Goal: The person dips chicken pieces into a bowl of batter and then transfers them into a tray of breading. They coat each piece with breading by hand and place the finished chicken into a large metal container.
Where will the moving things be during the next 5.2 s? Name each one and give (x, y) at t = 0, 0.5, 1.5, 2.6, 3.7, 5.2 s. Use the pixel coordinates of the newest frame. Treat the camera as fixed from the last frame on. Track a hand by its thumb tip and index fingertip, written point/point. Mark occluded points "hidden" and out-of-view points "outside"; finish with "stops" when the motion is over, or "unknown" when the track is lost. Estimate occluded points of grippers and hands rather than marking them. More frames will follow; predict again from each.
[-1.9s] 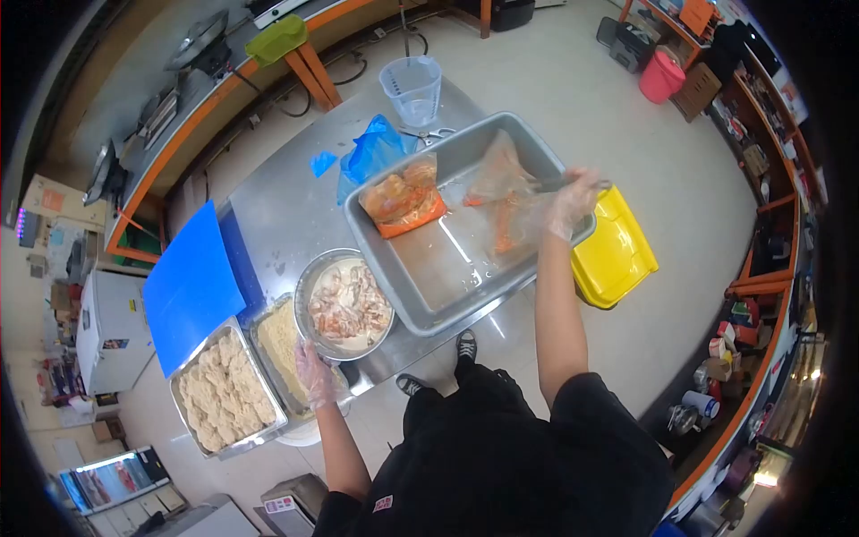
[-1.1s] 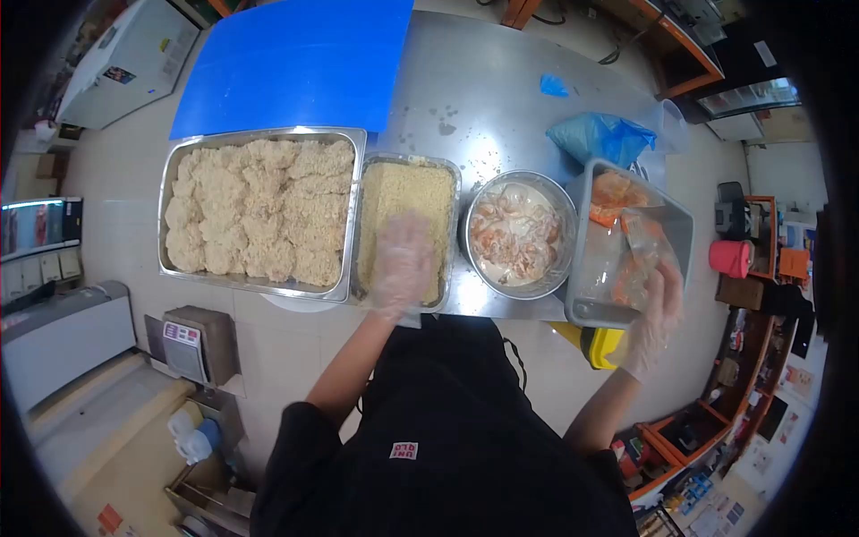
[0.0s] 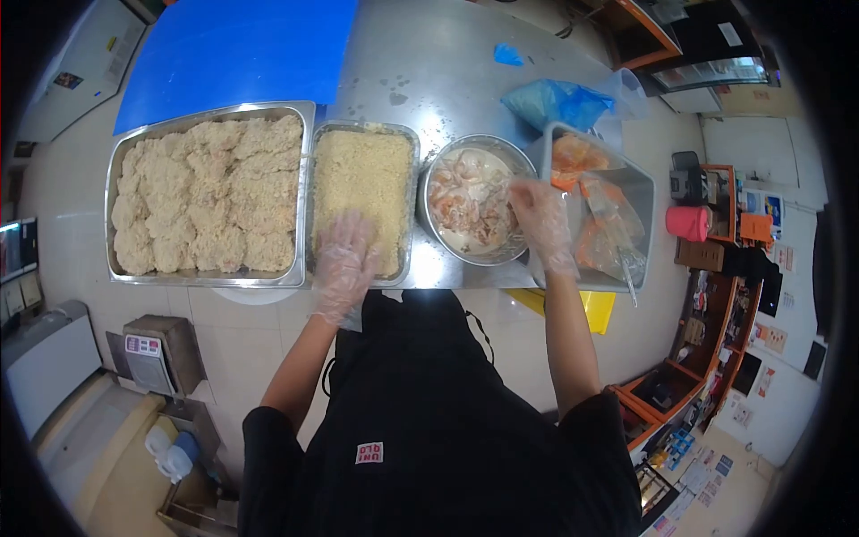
chicken piece: hidden (478, 175) (473, 181) (496, 182) (502, 188) (362, 191)
left hand: (374, 251)/(363, 219) (361, 237)/(350, 209) (359, 238)/(350, 211) (357, 240)/(349, 214) (402, 211)/(383, 175) (379, 256)/(331, 226)
right hand: (516, 198)/(515, 186) (463, 171)/(471, 165) (475, 191)/(457, 173) (505, 187)/(488, 171) (523, 193)/(520, 169) (486, 180)/(484, 160)

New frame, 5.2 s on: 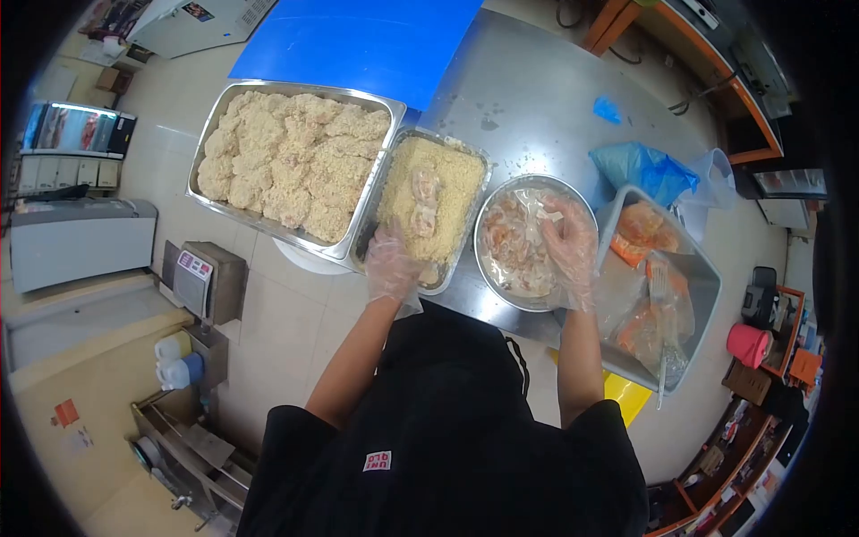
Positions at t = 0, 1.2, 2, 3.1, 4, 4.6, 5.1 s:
chicken piece: (424, 201) (424, 201) (430, 192) (447, 173) (432, 196) (408, 192) (413, 206)
left hand: (426, 264)/(392, 221) (418, 210)/(408, 184) (459, 204)/(441, 163) (459, 185)/(464, 152) (459, 193)/(449, 162) (414, 207)/(413, 187) (424, 222)/(419, 199)

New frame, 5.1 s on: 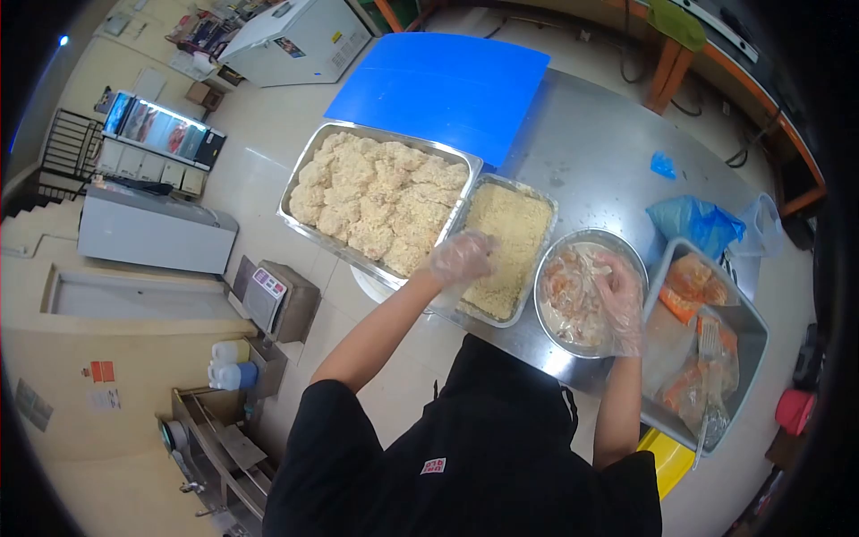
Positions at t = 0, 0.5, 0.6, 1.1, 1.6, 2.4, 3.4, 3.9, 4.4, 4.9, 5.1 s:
chicken piece: (483, 251) (447, 214) (438, 211) (437, 172) (432, 169) (440, 176) (436, 168) stops
chicken piece: hidden hidden hidden hidden hidden hidden (563, 279) (580, 264) (556, 297) (582, 283) (575, 278)
left hand: (492, 267)/(490, 246) (452, 226)/(453, 210) (432, 205)/(432, 191) (447, 174)/(435, 149) (427, 173)/(441, 149) (457, 188)/(461, 163) (473, 289)/(479, 267) (473, 281)/(477, 262) stops
right hand: (597, 277)/(597, 257) (597, 279)/(597, 258) (597, 278)/(596, 258) (599, 282)/(597, 260) (597, 281)/(597, 259) (599, 278)/(602, 257) (573, 282)/(576, 276) (592, 270)/(592, 256) (570, 299)/(568, 289) (590, 287)/(595, 266) (572, 288)/(575, 266)

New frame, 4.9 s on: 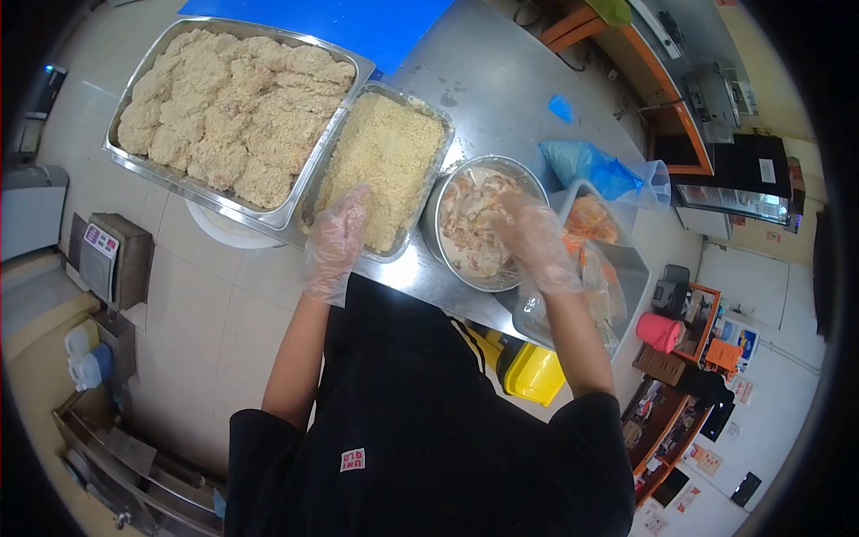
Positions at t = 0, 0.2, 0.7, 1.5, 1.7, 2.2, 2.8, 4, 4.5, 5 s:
chicken piece: (494, 215) (473, 207) (511, 199) (470, 198) (471, 196) (516, 200) (504, 202) (392, 155) stops
left hand: (362, 210)/(366, 189) (362, 210)/(366, 187) (361, 209)/(366, 188) (400, 210)/(398, 181) (412, 186)/(414, 154) (407, 158)/(401, 119) (418, 178)/(422, 145) (386, 235)/(350, 179) (393, 200)/(366, 167) (362, 195)/(353, 161)
right hand: (498, 219)/(503, 197) (467, 216)/(469, 193) (525, 197)/(525, 190) (470, 210)/(467, 185) (471, 205)/(466, 184) (531, 209)/(534, 189) (529, 212)/(530, 193) (463, 204)/(459, 176) (495, 210)/(495, 187) (490, 209)/(489, 188)

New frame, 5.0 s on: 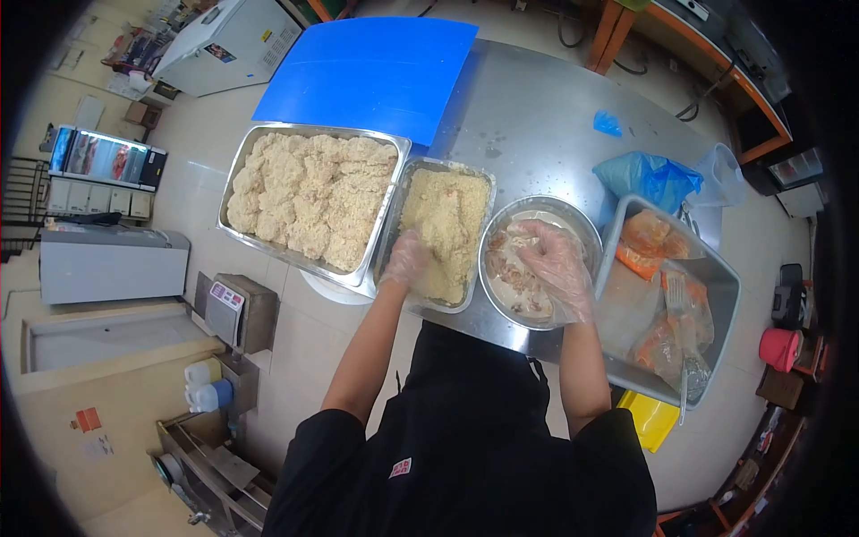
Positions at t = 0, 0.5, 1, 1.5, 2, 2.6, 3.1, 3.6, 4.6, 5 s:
chicken piece: (447, 215) (447, 215) (447, 208) (450, 210) (450, 210) (450, 206) (447, 223) (444, 200) (261, 157) (265, 175)
left hand: (436, 252)/(425, 224) (433, 253)/(417, 225) (476, 212)/(454, 176) (444, 274)/(429, 238) (456, 256)/(434, 226) (474, 225)/(464, 183) (442, 232)/(457, 207) (432, 210)/(433, 198) (243, 143)/(247, 139) (257, 167)/(253, 166)

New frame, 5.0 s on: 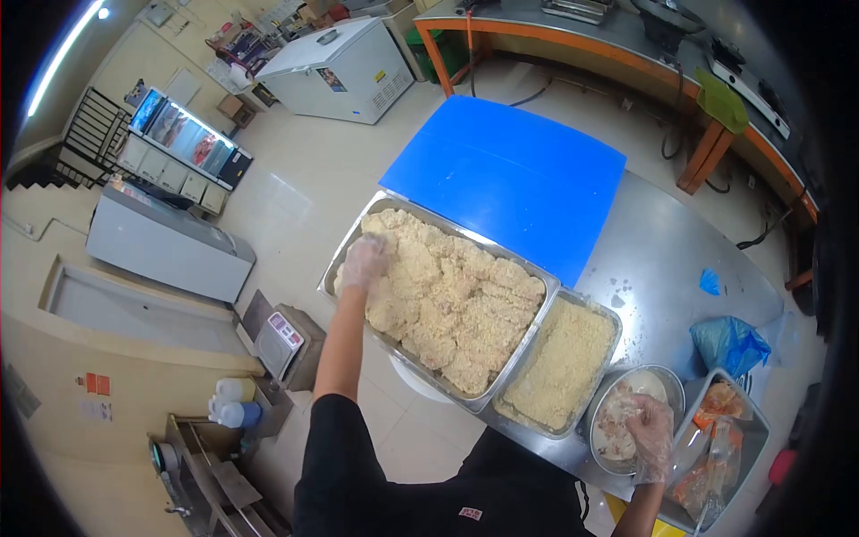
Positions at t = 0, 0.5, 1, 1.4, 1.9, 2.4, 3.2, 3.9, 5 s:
chicken piece: (387, 255) (391, 237) (396, 227) stops
chicken piece: hidden hidden hidden hidden (625, 398) (624, 413) (633, 418) (634, 402) (650, 405)
left hand: (382, 244)/(376, 241) (397, 231)/(383, 214) (371, 223)/(363, 210) (458, 292)/(456, 258) (544, 405)/(555, 386) (542, 394)/(552, 381) (540, 390)/(549, 381) (539, 389)/(549, 381) (560, 399)/(564, 367)
right hand: (630, 422)/(630, 402) (642, 440)/(648, 419) (650, 454)/(658, 438) (619, 405)/(624, 394) (620, 397)/(630, 386) (628, 422)/(638, 404) (632, 420)/(634, 408) (623, 405)/(628, 389) (670, 410)/(675, 411)

